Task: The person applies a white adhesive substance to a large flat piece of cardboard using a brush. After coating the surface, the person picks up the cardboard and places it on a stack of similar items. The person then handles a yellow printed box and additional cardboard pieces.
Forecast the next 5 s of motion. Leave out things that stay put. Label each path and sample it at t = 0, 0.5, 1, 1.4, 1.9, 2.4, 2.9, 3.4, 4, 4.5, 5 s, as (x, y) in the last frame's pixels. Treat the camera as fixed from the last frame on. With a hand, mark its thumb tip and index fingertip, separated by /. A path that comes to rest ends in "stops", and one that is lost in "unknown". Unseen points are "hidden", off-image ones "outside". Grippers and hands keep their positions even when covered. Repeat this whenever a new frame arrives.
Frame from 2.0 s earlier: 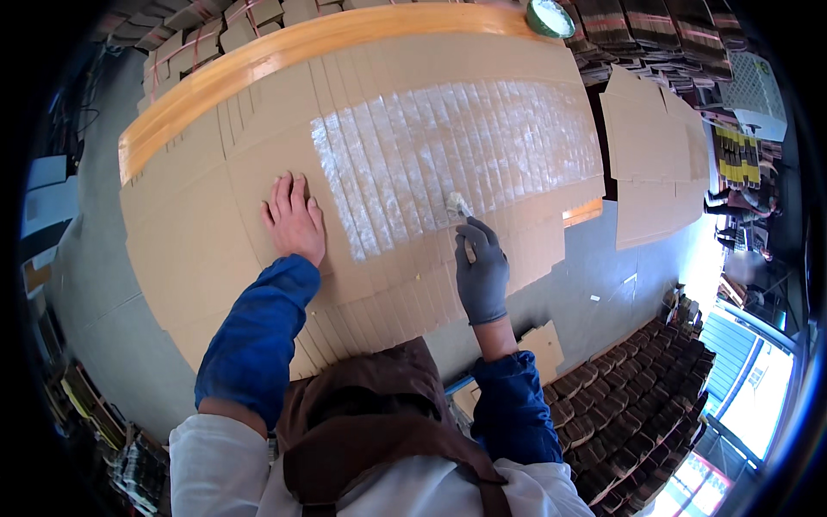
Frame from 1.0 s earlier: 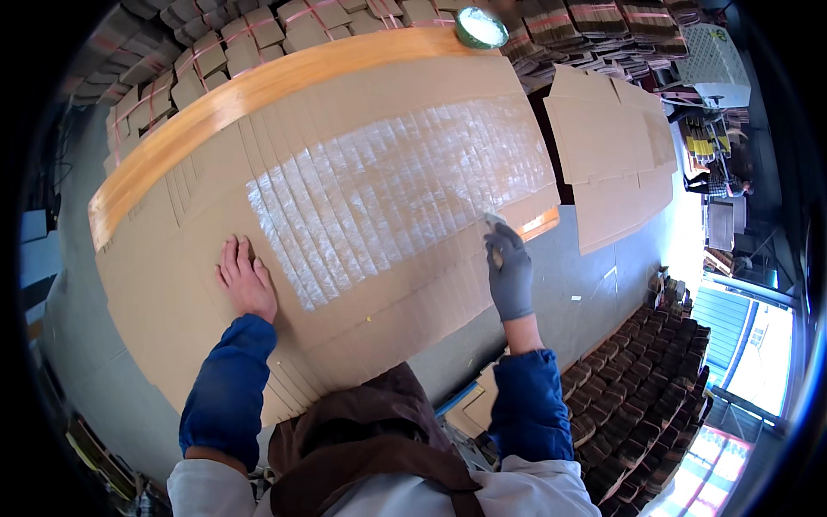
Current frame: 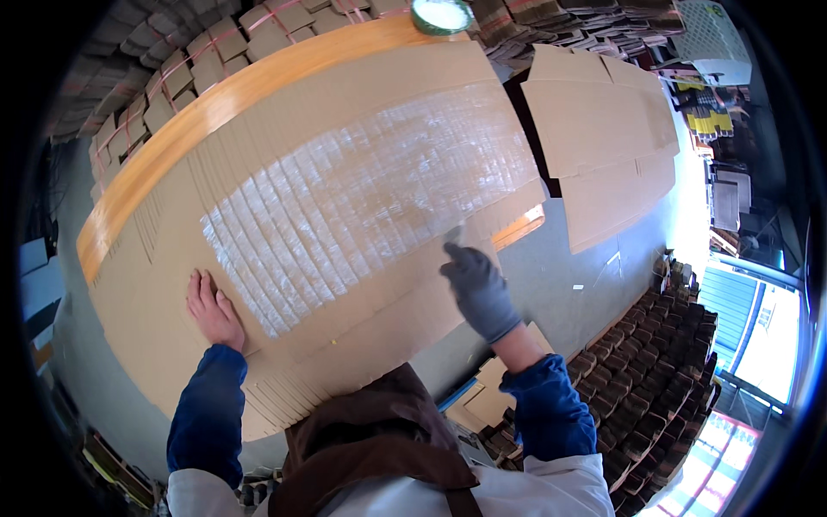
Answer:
wooden-handled glue brush: (452, 239) (497, 198) (467, 189) (515, 177) (525, 136) (468, 135) (477, 97) (426, 113) (417, 123) (425, 140) (425, 143)
right hand: (452, 276)/(448, 266) (497, 226)/(492, 213) (482, 219)/(476, 206) (516, 201)/(516, 189) (520, 150)/(519, 142) (486, 159)/(482, 149) (488, 118)/(482, 105) (438, 143)/(429, 131) (421, 149)/(411, 141) (430, 163)/(426, 152) (426, 165)/(425, 154)

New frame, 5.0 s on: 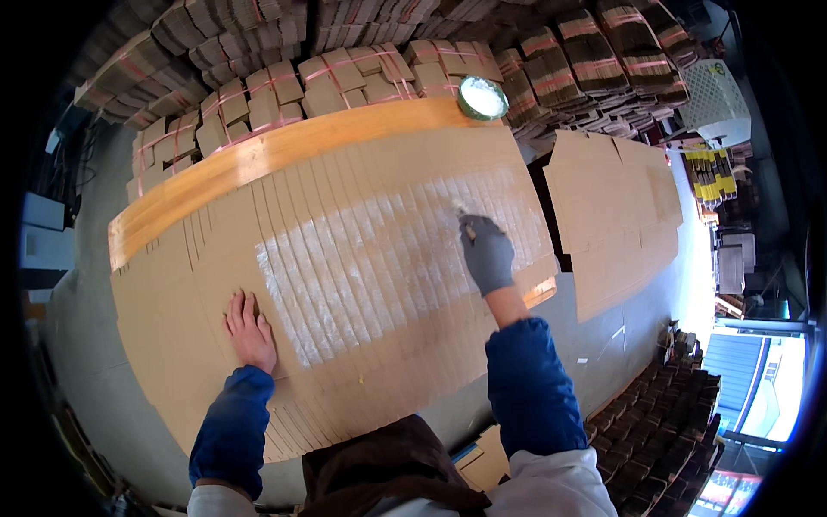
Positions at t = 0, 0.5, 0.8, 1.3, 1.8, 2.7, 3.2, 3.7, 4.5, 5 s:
wooden-handled glue brush: (463, 213) (483, 211) (464, 211) (473, 229) (453, 254) (462, 257) (520, 224) (445, 228) (418, 193) (433, 182)
right hand: (462, 233)/(461, 223) (484, 219)/(485, 212) (471, 224)/(471, 214) (478, 239)/(478, 232) (461, 275)/(460, 266) (468, 276)/(466, 268) (524, 237)/(522, 232) (463, 258)/(453, 250) (431, 185)/(427, 185) (434, 171)/(438, 173)

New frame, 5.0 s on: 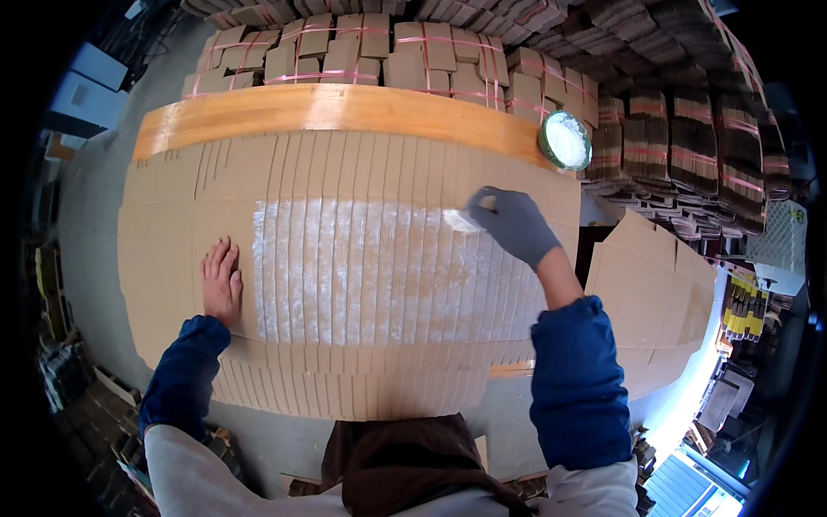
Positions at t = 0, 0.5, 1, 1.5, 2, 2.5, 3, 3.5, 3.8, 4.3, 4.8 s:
wooden-handled glue brush: (467, 217) (473, 219) (396, 243) (395, 235) (390, 261) (388, 289) (414, 250) (439, 240) (453, 255) (451, 304) (465, 260)
right hand: (473, 206)/(477, 208) (481, 205)/(483, 209) (410, 267)/(411, 254) (407, 252)/(404, 240) (396, 272)/(398, 264) (390, 300)/(394, 293) (421, 254)/(426, 252) (446, 241)/(448, 241) (454, 258)/(457, 254) (458, 308)/(463, 302) (474, 258)/(475, 255)

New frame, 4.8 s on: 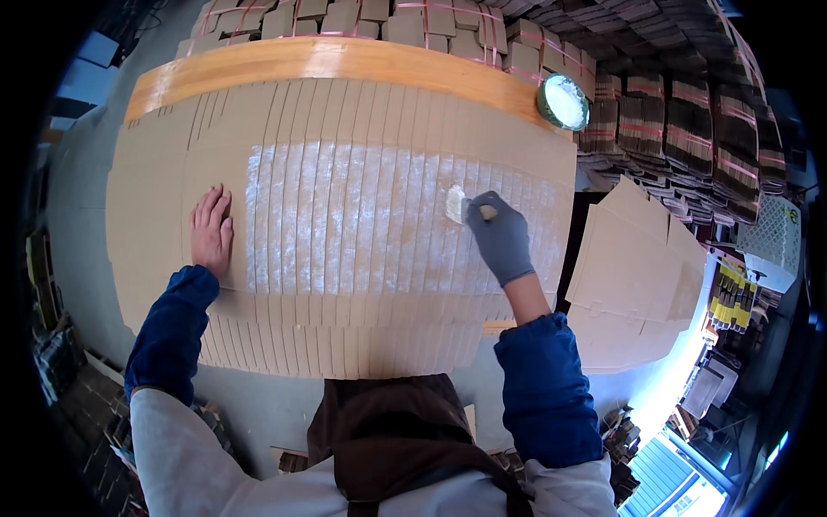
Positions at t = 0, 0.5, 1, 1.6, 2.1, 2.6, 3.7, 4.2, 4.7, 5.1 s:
wooden-handled glue brush: (464, 207) (401, 227) (408, 180) (462, 253) (496, 184) (479, 179) (527, 336) (530, 368) (528, 400) (531, 425)
green glue bowl: (563, 102) (563, 102) (563, 102) (563, 102) (563, 102) (563, 102) (563, 102) (559, 102) (567, 105) (604, 219)
left hand: (225, 221)/(227, 194) (225, 221)/(228, 193) (226, 222)/(228, 194) (224, 221)/(224, 196) (221, 219)/(222, 195) (223, 222)/(224, 196) (508, 93)/(497, 81) (530, 99)/(520, 87) (529, 96)/(529, 89) (557, 188)/(559, 161)
right hand: (473, 205)/(474, 203) (410, 232)/(413, 227) (417, 175)/(422, 176) (460, 260)/(462, 255) (504, 190)/(506, 190) (484, 180)/(486, 181) (548, 350)/(540, 345) (538, 383)/(532, 380) (533, 413)/(527, 408) (523, 433)/(519, 427)

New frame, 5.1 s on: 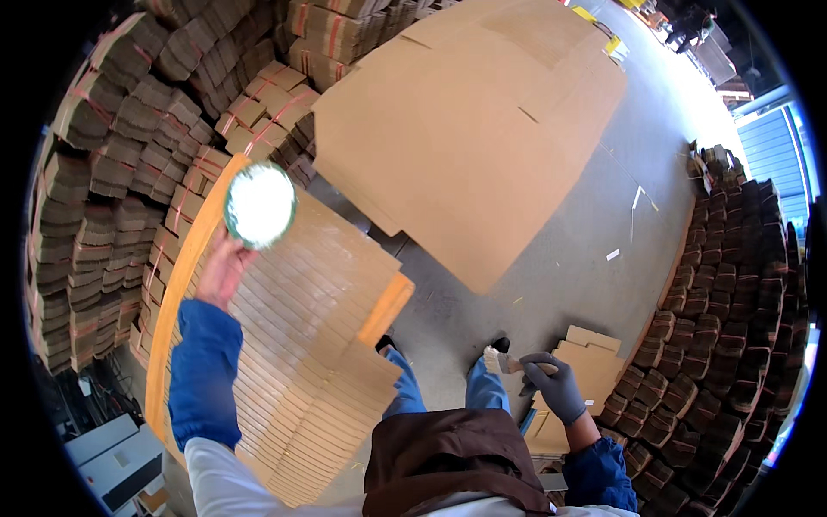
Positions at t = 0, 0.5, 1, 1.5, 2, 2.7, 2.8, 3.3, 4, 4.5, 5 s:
wooden-handled glue brush: (507, 363) (619, 351) (611, 341) (560, 308) (514, 268) (448, 197) (455, 198) (457, 196) hidden hidden hidden
green glue bowl: (260, 204) (554, 340) (559, 262) (482, 208) (443, 185) (448, 186) (450, 188) (450, 185) hidden hidden hidden
left hand: (238, 239)/(238, 213) (509, 364)/(504, 339) (531, 281)/(521, 266) (461, 222)/(455, 216) (423, 196)/(421, 194) (427, 200)/(426, 202) (428, 202)/(427, 203) (479, 259)/(480, 260) (577, 288)/(572, 291) (574, 221)/(567, 230) (559, 380)/(555, 386)
right hand: (530, 366)/(523, 363) (625, 368)/(616, 366) (615, 365)/(610, 362) (562, 331)/(557, 330) (520, 287)/(516, 286) (451, 212)/(452, 205) (457, 215)/(460, 206) (540, 314)/(538, 310) (666, 318)/(660, 317) (660, 231)/(656, 230) (625, 183)/(619, 185)

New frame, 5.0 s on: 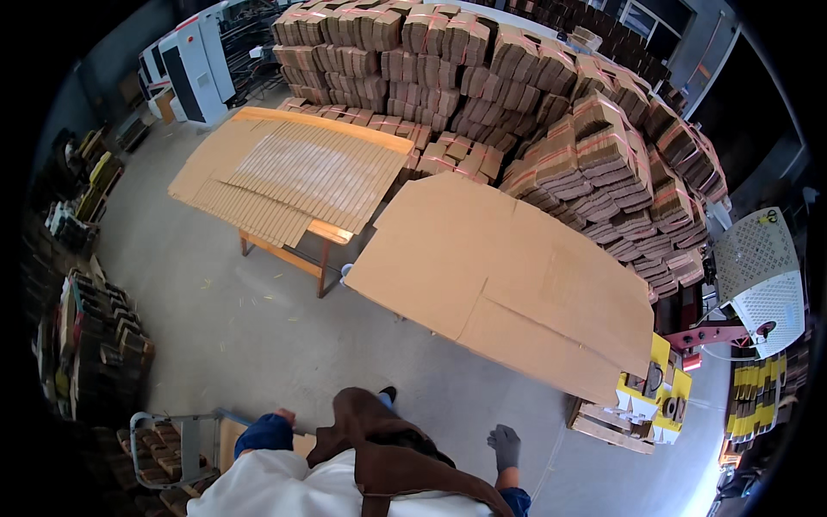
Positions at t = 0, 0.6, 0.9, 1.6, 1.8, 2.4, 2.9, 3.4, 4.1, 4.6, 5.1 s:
fanned bunch of plain cardboard sheets: (472, 265) (472, 265) (472, 265) (472, 265) (472, 265) (504, 293) (501, 294) (501, 296) (494, 302) (499, 302) (496, 293)
left hand: (298, 423)/(292, 421) (339, 366)/(340, 370) (366, 355)/(367, 357) (367, 360)/(367, 366) (426, 316)/(424, 320) (552, 230)/(548, 221) (558, 234)/(544, 232) (554, 229)/(542, 227) (539, 223)/(531, 217) (540, 216)/(529, 211) (545, 214)/(533, 209)
right hand: (496, 431)/(493, 429) (492, 399)/(487, 396) (482, 428)/(480, 424) (542, 396)/(532, 384) (550, 392)/(532, 378) (538, 398)/(524, 390) (533, 403)/(512, 394) (526, 402)/(506, 391) (497, 381)/(486, 380) (485, 379)/(478, 377) (485, 379)/(481, 380)

